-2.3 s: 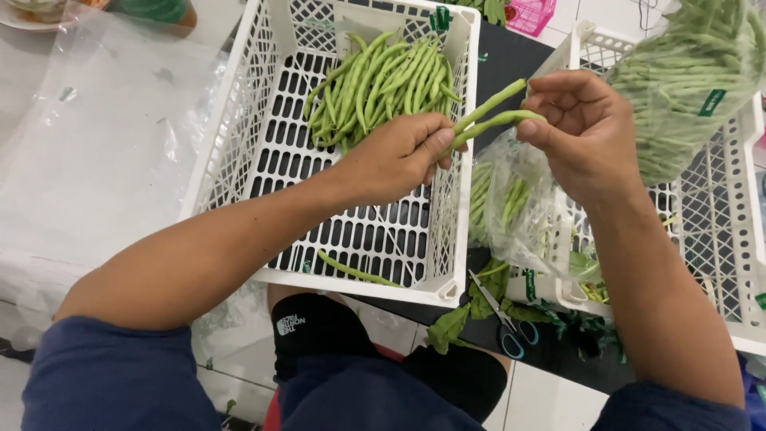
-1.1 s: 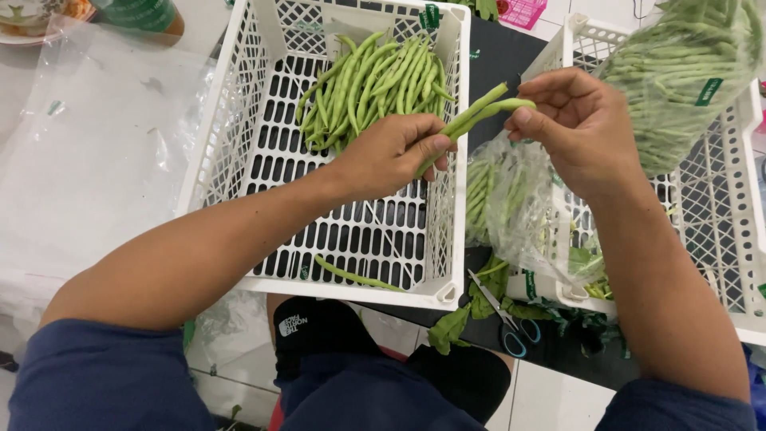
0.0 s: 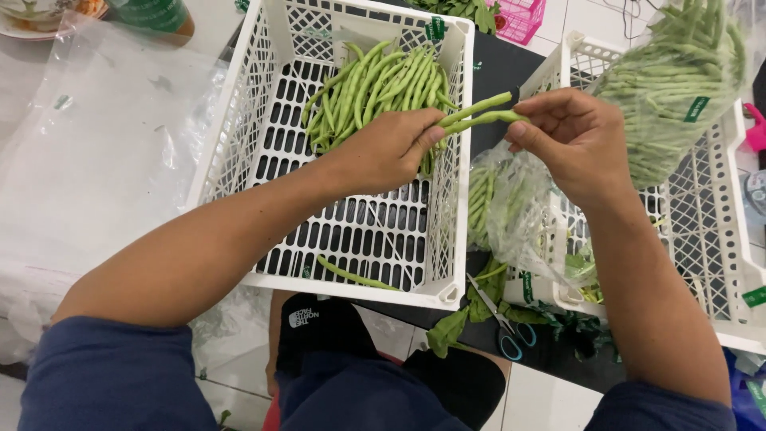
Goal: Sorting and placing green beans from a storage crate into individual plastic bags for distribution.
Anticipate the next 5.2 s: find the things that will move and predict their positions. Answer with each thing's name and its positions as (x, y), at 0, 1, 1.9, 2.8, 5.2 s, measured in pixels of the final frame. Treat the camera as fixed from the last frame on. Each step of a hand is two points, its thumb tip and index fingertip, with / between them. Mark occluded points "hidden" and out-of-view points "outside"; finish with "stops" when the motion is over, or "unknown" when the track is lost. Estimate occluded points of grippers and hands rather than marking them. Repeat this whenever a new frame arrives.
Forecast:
small bunch of green beans: (464, 119) (324, 44) hidden hidden hidden
open clear plastic bag with some green beans: (512, 206) (512, 206) (518, 194) (516, 188) hidden
left hand: (441, 140)/(443, 151) (319, 87)/(320, 88) (340, 121)/(337, 100) (361, 132)/(359, 93) unknown
right hand: (510, 132)/(517, 110) (560, 243)/(531, 239) (491, 215)/(493, 231) (503, 221)/(501, 203) unknown

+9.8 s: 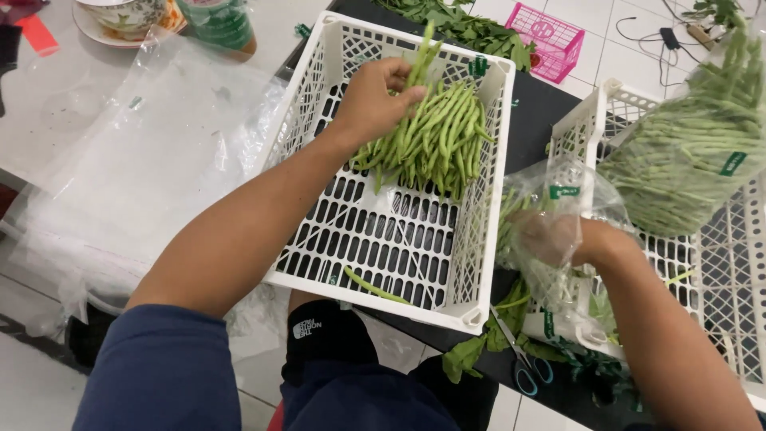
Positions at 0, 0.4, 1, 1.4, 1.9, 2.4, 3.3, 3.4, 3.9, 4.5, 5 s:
small bunch of green beans: (419, 69) (370, 85) hidden hidden hidden hidden hidden hidden hidden hidden hidden
small bunch of green beans: hidden hidden hidden hidden hidden hidden (583, 267) (582, 266) (580, 269) (593, 277) (600, 276)
open clear plastic bag with some green beans: (553, 225) (549, 217) (549, 220) (553, 219) (554, 221) (556, 224) (572, 220) (574, 220) (572, 227) (577, 236) (571, 232)
left hand: (420, 93)/(421, 88) (365, 113)/(368, 97) (362, 108)/(369, 95) (363, 106)/(363, 90) (372, 113)/(360, 125) (387, 112)/(366, 102) (401, 118)/(378, 112) (402, 118)/(378, 114) (404, 124)/(379, 117) (401, 115)/(377, 108) (400, 115)/(378, 108)
right hand: (520, 240)/(512, 246) (516, 238)/(505, 239) (505, 234)/(493, 241) (515, 227)/(504, 235) (536, 244)/(506, 220) (527, 238)/(524, 246) (534, 243)/(510, 228) (539, 241)/(514, 226) (529, 235)/(517, 222) (538, 236)/(531, 227) (530, 227)/(525, 225)

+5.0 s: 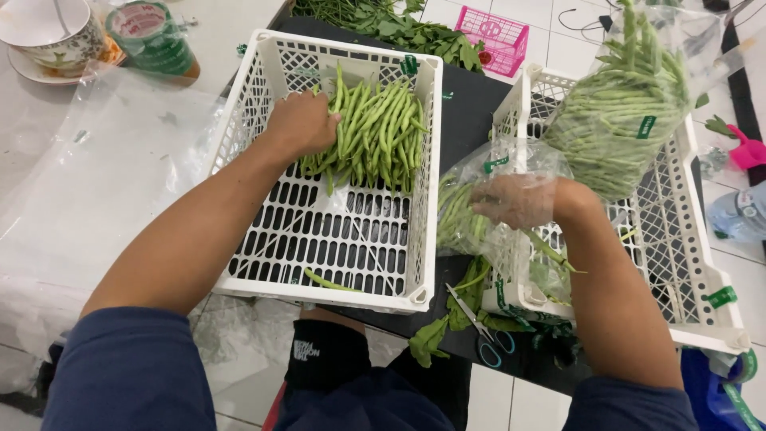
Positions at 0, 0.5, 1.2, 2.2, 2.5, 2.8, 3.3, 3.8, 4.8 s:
small bunch of green beans: (539, 242) (536, 240) (540, 238) (535, 228) (533, 217) (547, 215) (542, 226) (692, 242) (442, 123)
left hand: (341, 117)/(321, 113) (342, 116)/(323, 114) (346, 116)/(331, 115) (352, 123)/(338, 119) (352, 123)/(335, 127) (351, 122)/(335, 126) (363, 138)/(344, 142) (396, 154)/(407, 129) (412, 165)/(428, 146)
right hand: (470, 205)/(469, 205) (475, 206)/(470, 204) (487, 204)/(482, 202) (495, 197)/(486, 190) (511, 196)/(488, 188) (512, 200)/(493, 197) (526, 216)/(513, 206) (709, 123)/(683, 133) (464, 101)/(461, 96)

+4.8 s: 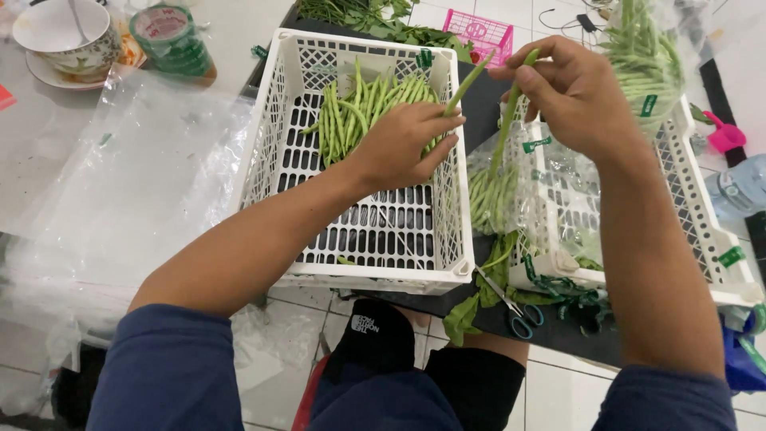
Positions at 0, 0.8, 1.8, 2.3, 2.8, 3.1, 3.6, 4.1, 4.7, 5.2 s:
small bunch of green beans: (488, 98) (464, 118) (464, 110) (419, 71) hidden hidden hidden hidden hidden hidden
left hand: (455, 141)/(470, 123) (455, 152)/(438, 159) (445, 138)/(438, 148) (414, 108)/(430, 104) (341, 103)/(339, 37) (352, 120)/(343, 60) (360, 115)/(355, 88) (349, 117)/(357, 82) (355, 130)/(337, 103) (337, 118)/(324, 72)
right hand: (515, 73)/(510, 70) (472, 116)/(468, 111) (466, 121)/(458, 110) (624, 49)/(604, 87) (589, 136)/(595, 165) (578, 149)/(568, 155) (523, 173)/(522, 178) (546, 229)/(520, 197) (489, 195)/(486, 177) (549, 235)/(523, 196)

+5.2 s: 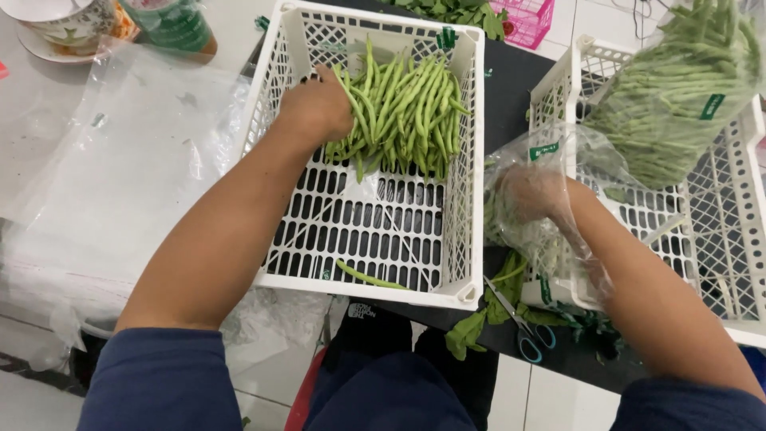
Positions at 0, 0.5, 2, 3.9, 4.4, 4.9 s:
open clear plastic bag with some green beans: (542, 198) (539, 194) (551, 195) (563, 209) stops
left hand: (334, 115)/(322, 60) (337, 126)/(326, 79) (348, 143)/(335, 105) (394, 124)/(385, 117) (425, 120)/(430, 103) (471, 147)/(471, 99)
right hand: (567, 261)/(541, 213) (524, 204)/(515, 191) (503, 204)/(498, 196) unknown

